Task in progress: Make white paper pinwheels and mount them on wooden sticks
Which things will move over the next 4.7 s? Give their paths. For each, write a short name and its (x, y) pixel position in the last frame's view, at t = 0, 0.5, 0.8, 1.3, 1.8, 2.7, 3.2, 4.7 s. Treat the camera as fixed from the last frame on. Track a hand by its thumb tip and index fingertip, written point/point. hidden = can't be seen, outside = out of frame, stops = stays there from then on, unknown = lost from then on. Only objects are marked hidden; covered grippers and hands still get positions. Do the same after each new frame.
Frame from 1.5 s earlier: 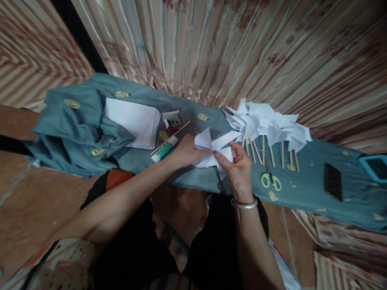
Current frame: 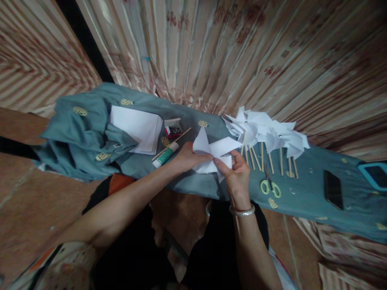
white paper pinwheel: (213, 156) (225, 157) (224, 160) (225, 161) (226, 162) (226, 168) (239, 177) (248, 185)
wooden stick: (172, 143) (184, 133) (176, 140) (175, 141) (178, 135) (217, 158) (223, 166) (222, 174)
left hand: (213, 158)/(208, 155) (195, 138)/(197, 139) (172, 138)/(173, 141) (171, 143)/(173, 144) (172, 140)/(175, 140) (207, 163)/(211, 164) (216, 169)/(219, 167) (214, 177)/(218, 174)
right hand: (215, 158)/(224, 151) (228, 160)/(235, 154) (228, 162)/(234, 154) (230, 164)/(235, 156) (230, 165)/(237, 157) (231, 174)/(239, 164) (247, 189)/(254, 180) (257, 191)/(261, 183)

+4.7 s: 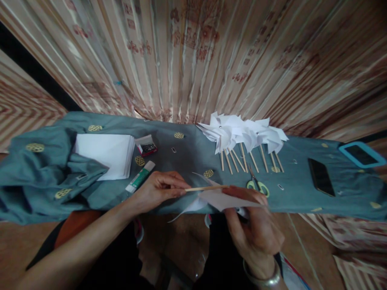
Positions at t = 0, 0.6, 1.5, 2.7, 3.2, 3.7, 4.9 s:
white paper pinwheel: (218, 200) (220, 180) (187, 203) (187, 200) (187, 200) (187, 199) (191, 205)
wooden stick: (197, 189) (196, 188) (175, 261) (177, 258) (177, 257) (177, 258) (176, 272)
left hand: (187, 194)/(191, 190) (192, 195)/(194, 193) (188, 244)/(184, 233) (187, 239)/(184, 231) (188, 238)/(184, 231) (187, 230)/(189, 228) (188, 243)/(193, 235)
right hand: (229, 203)/(227, 197) (223, 184)/(226, 179) (187, 205)/(189, 198) (187, 203)/(188, 196) (185, 204)/(188, 194) (188, 202)/(188, 195) (191, 208)/(195, 203)

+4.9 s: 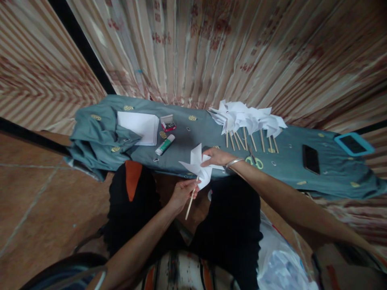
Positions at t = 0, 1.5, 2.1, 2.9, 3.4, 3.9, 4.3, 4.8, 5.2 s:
white paper pinwheel: (201, 166) (226, 186) (198, 163) (197, 162) stops
wooden stick: (192, 199) (210, 182) (190, 193) (191, 192) (191, 191) (191, 189) stops
left hand: (201, 182)/(202, 183) (199, 188)/(208, 188) (199, 175)/(200, 177) stops
right hand: (202, 167)/(204, 165) (234, 184)/(230, 178) (200, 161)/(201, 161) (199, 161)/(200, 159) (198, 161)/(199, 157) (198, 161)/(198, 157) (197, 161)/(196, 156) stops

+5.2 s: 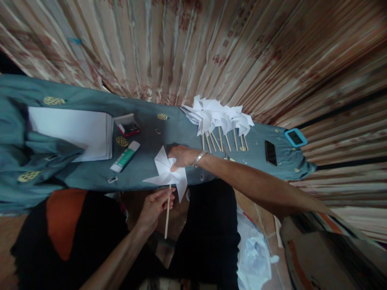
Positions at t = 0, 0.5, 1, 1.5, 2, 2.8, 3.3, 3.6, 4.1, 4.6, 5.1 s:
white paper pinwheel: (171, 170) (170, 171) (170, 171) (173, 172) (176, 169) (182, 118) (181, 123) (179, 123) (180, 122) (182, 123) (179, 122)
wooden stick: (168, 209) (167, 211) (168, 214) (167, 218) (168, 220) (176, 161) (172, 161) (171, 159) (172, 157) (172, 160) (170, 160)
left hand: (175, 192)/(175, 190) (175, 197)/(173, 193) (175, 204)/(173, 200) (175, 209)/(173, 202) (177, 210)/(176, 203) (184, 155)/(181, 151) (179, 155)/(177, 152) (177, 155)/(176, 151) (176, 155)/(176, 151) (178, 156)/(177, 152) (176, 154)/(174, 149)
right hand: (172, 171)/(169, 162) (172, 171)/(172, 164) (173, 172)/(171, 165) (174, 173)/(174, 169) (178, 160)/(181, 160) (205, 138)/(197, 139) (189, 144)/(190, 140) (186, 144)/(187, 142) (184, 146)/(184, 141) (179, 148)/(180, 142) (202, 137)/(199, 141)

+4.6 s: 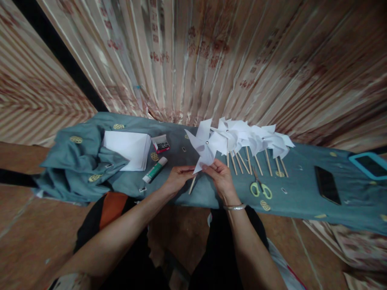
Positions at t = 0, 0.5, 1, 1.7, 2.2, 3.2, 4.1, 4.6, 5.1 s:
white paper pinwheel: (207, 143) (204, 141) (208, 146) (206, 141) (201, 139) (201, 139) (198, 132) (211, 142) (220, 153)
wooden stick: (195, 177) (193, 177) (194, 181) (193, 176) (193, 172) (195, 175) (192, 169) (196, 174) (199, 182)
left hand: (201, 174)/(200, 170) (199, 172)/(198, 167) (200, 176)/(200, 171) (198, 173)/(197, 167) (198, 170)/(195, 165) (199, 174)/(198, 167) (196, 168)/(194, 164) (198, 177)/(198, 173) (202, 185)/(201, 180)
right hand: (202, 167)/(204, 160) (227, 157)/(224, 161) (233, 153)/(233, 151) (224, 155)/(224, 158) (213, 159)/(212, 162) (202, 162)/(202, 168) (187, 176)/(187, 178) (240, 153)/(240, 155) (236, 153)/(234, 154)

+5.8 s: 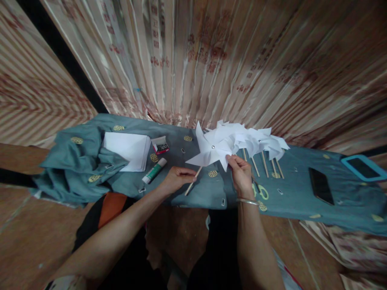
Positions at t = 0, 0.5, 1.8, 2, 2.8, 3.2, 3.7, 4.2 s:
right hand: (226, 156)/(226, 164) (218, 158)/(219, 167) (203, 162)/(202, 168) (202, 163)/(201, 171) (248, 159)/(244, 163) (237, 159)/(236, 161) (231, 160)/(231, 163) (225, 162)/(223, 165)

